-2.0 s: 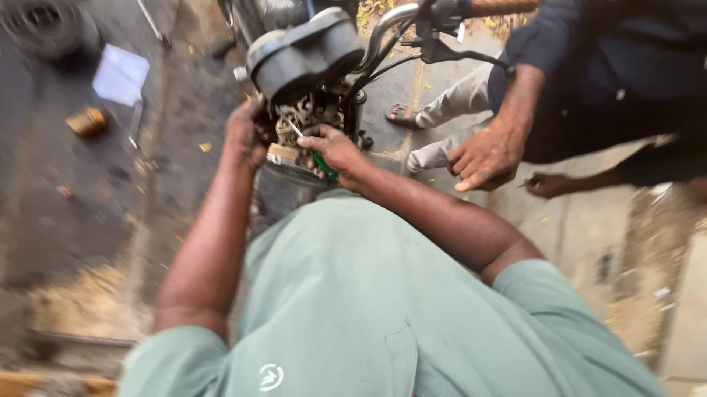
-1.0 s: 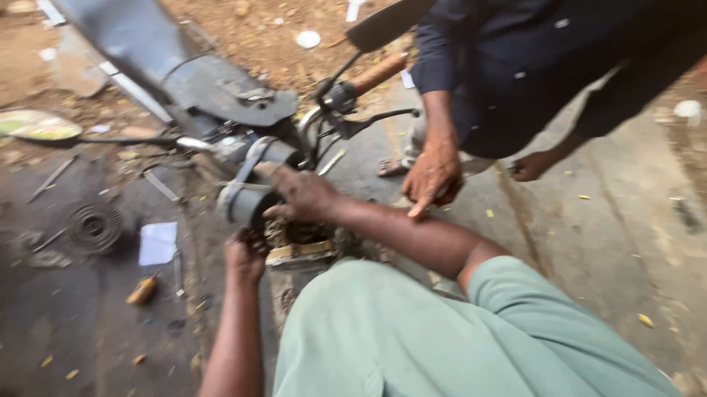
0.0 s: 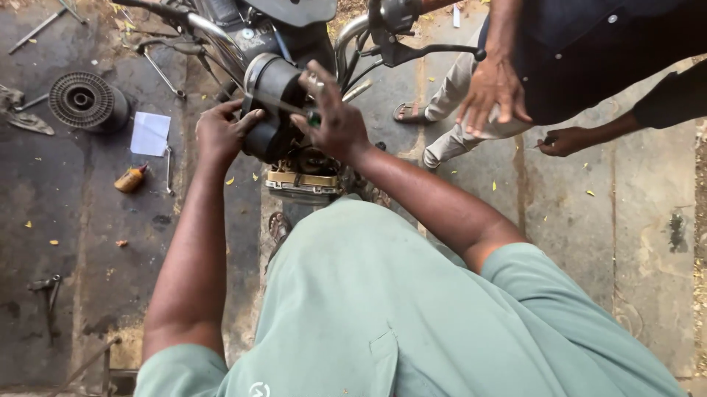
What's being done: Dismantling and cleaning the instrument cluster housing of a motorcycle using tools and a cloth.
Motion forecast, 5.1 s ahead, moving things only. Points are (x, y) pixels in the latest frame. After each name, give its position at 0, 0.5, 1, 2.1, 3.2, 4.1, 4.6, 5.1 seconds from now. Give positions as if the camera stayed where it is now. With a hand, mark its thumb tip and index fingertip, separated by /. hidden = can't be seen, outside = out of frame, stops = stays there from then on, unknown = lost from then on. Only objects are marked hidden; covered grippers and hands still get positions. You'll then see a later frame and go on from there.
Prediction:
black twin-cup instrument cluster housing: (271, 116) (273, 127) (280, 123) (301, 144) (355, 138) (140, 216) (240, 239) (314, 215)
green-handled screwdriver: (294, 110) (286, 99) (293, 99) (290, 218) (432, 86) (342, 176) (324, 183) (326, 203)
twin gauge unit with white casings: (260, 79) (268, 90) (275, 88) (256, 131) (249, 115) stops
left hand: (254, 114)/(238, 103) (251, 113)/(240, 112) (257, 103)/(248, 109) (254, 116)/(243, 118) (192, 134)/(201, 138) (156, 252)/(188, 231) (250, 319)/(258, 295) (298, 282)/(307, 269)
right hand: (288, 126)/(288, 85) (267, 127)/(296, 75) (277, 130)/(315, 84) (298, 188)/(290, 164) (419, 139)/(383, 117) (310, 168)/(294, 161) (303, 186)/(288, 184) (301, 204)/(300, 206)

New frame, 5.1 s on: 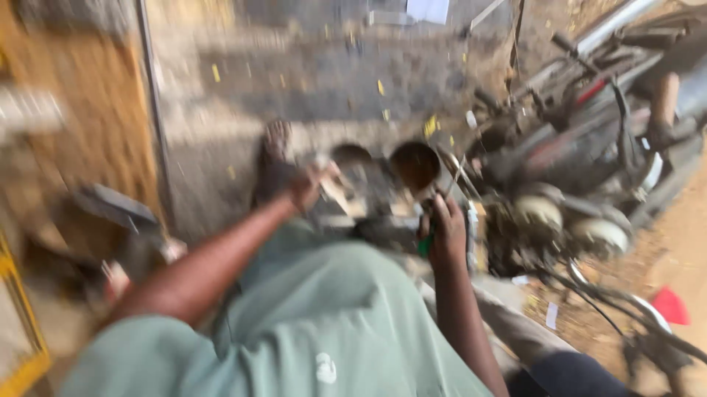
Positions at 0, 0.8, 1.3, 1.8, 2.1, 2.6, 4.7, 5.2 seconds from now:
black twin-cup instrument cluster housing: (384, 174) (386, 109) (415, 55) (400, 70) (401, 68) (394, 43) (475, 174) (495, 232)
green-handled screwdriver: (435, 221) (422, 256) (293, 297) (255, 265) (286, 259) (414, 173) (500, 227) (488, 310)
black and red headlight cowl: (116, 237) (116, 237) (116, 237) (284, 301) (319, 300) (473, 200) (455, 179) (455, 179)
left hand: (330, 161)/(336, 167) (337, 118)/(342, 126) (393, 22)/(388, 37) (400, 39)/(390, 47) (396, 39)/(392, 47) (389, 11)/(377, 13) unknown
right hand: (439, 196)/(430, 190) (413, 242)/(413, 232) (280, 280)/(270, 286) (249, 249)/(236, 262) (268, 249)/(261, 260) (400, 162)/(400, 162) (478, 212)/(486, 212) (485, 265)/(496, 267)

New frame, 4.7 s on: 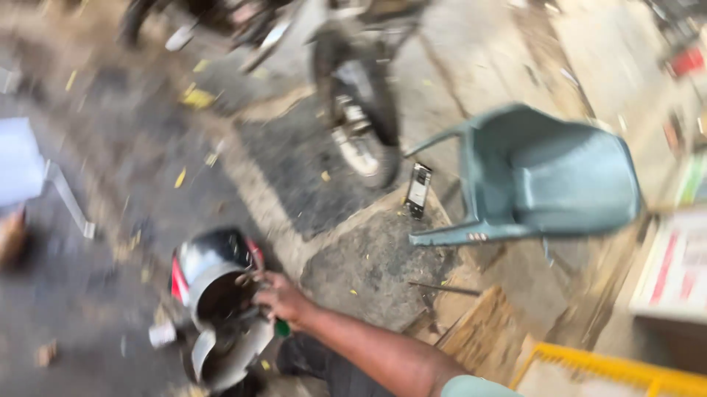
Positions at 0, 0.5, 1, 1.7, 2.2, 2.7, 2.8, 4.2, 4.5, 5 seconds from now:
black twin-cup instrument cluster housing: (226, 325) (287, 335) (285, 373) (200, 382) (237, 346) (268, 315) (274, 310) (376, 328) (388, 337) (358, 321)
green-handled screwdriver: (274, 309) (346, 342) outside outside outside outside (505, 392) outside stops
right hand: (262, 294)/(256, 277) (322, 314)/(315, 293) (328, 380)/(316, 338) outside outside (485, 388)/outside (487, 383)/outside (355, 370)/(347, 352) (339, 385)/(338, 361) (357, 362)/(340, 363)

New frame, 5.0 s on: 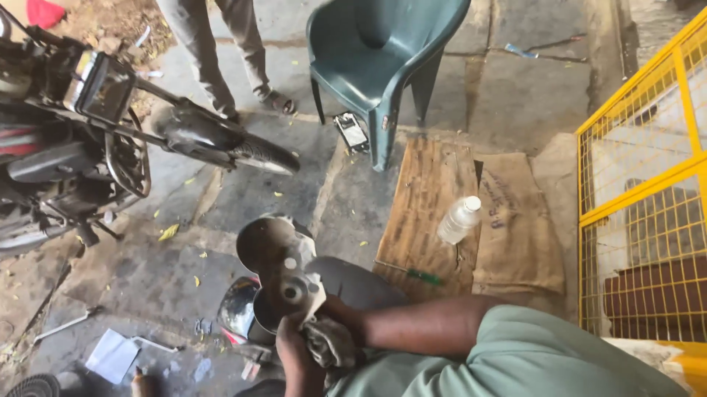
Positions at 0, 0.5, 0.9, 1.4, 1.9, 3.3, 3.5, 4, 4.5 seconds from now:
black twin-cup instrument cluster housing: (281, 273) (274, 269) (263, 273) (216, 350) (205, 369) (207, 338) (230, 302) (245, 317) (200, 301)
dirty grey cloth: (328, 342) (325, 344) (333, 350) (293, 377) (274, 391) (235, 305) (227, 329) (253, 341) (230, 322)
left hand: (297, 314)/(311, 310) (289, 314)/(300, 303) (295, 323)/(303, 317) (246, 369)/(257, 360) (232, 381)/(251, 378) (226, 377)/(201, 365) (220, 355)/(206, 330) (219, 348)/(223, 323) (185, 341)/(171, 313)
right hand: (309, 295)/(296, 307) (307, 298)/(296, 311) (348, 264)/(342, 271) (416, 197)/(415, 199) (415, 195)/(413, 192) (248, 330)/(235, 310) (236, 343)/(223, 322) (271, 342)/(267, 340) (234, 338)/(215, 340)

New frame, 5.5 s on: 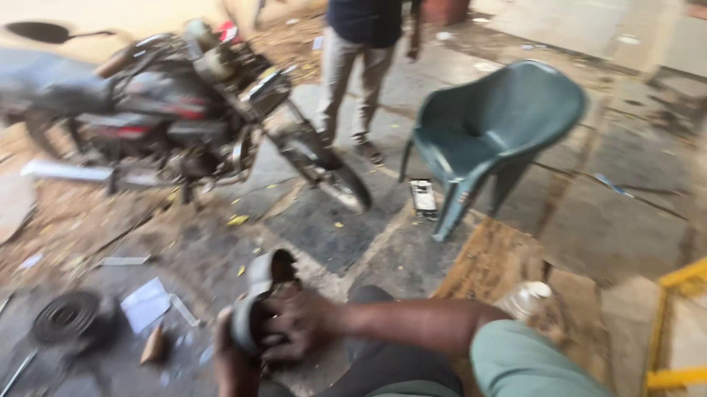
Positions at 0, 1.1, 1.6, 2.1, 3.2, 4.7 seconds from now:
black twin-cup instrument cluster housing: (265, 300) (257, 286) (237, 293) (234, 295) (238, 288) (218, 318)
dirty grey cloth: (276, 320) (262, 346) (244, 344) (249, 349) (291, 293) (276, 303)
left hand: (229, 313)/(247, 297) (205, 311)/(226, 285) (194, 315)/(215, 288) (190, 321)/(213, 288) (207, 327)/(217, 287) (234, 322)/(242, 313)
right hand: (269, 366)/(261, 345) (260, 369)/(238, 335) (249, 366)/(245, 337) (255, 358)/(237, 342) (286, 306)/(277, 293) (277, 265)/(266, 264)

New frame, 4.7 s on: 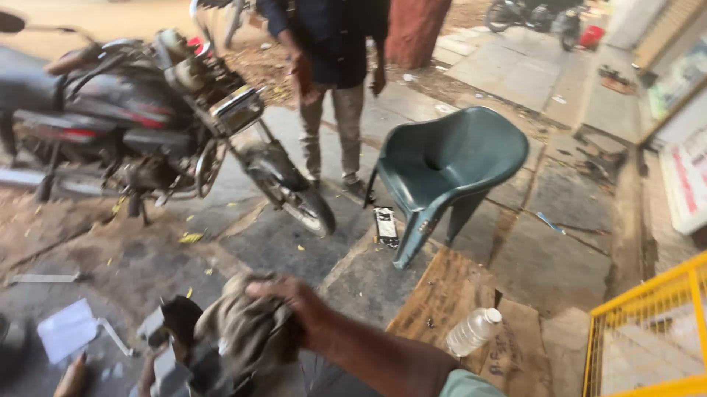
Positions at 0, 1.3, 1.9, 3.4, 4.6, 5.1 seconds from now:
black twin-cup instrument cluster housing: (175, 347) (221, 356) (191, 346) hidden (210, 337) (195, 310)
dirty grey cloth: (249, 331) hidden (218, 387) (223, 341) (243, 280) (225, 349)
left hand: (193, 352)/(202, 342) (204, 346)/(196, 307) (181, 352)/(180, 323) unknown
right hand: (253, 291)/(242, 289) outside outside (219, 378)/(214, 357) (246, 293)/(243, 280) (234, 355)/(222, 337)

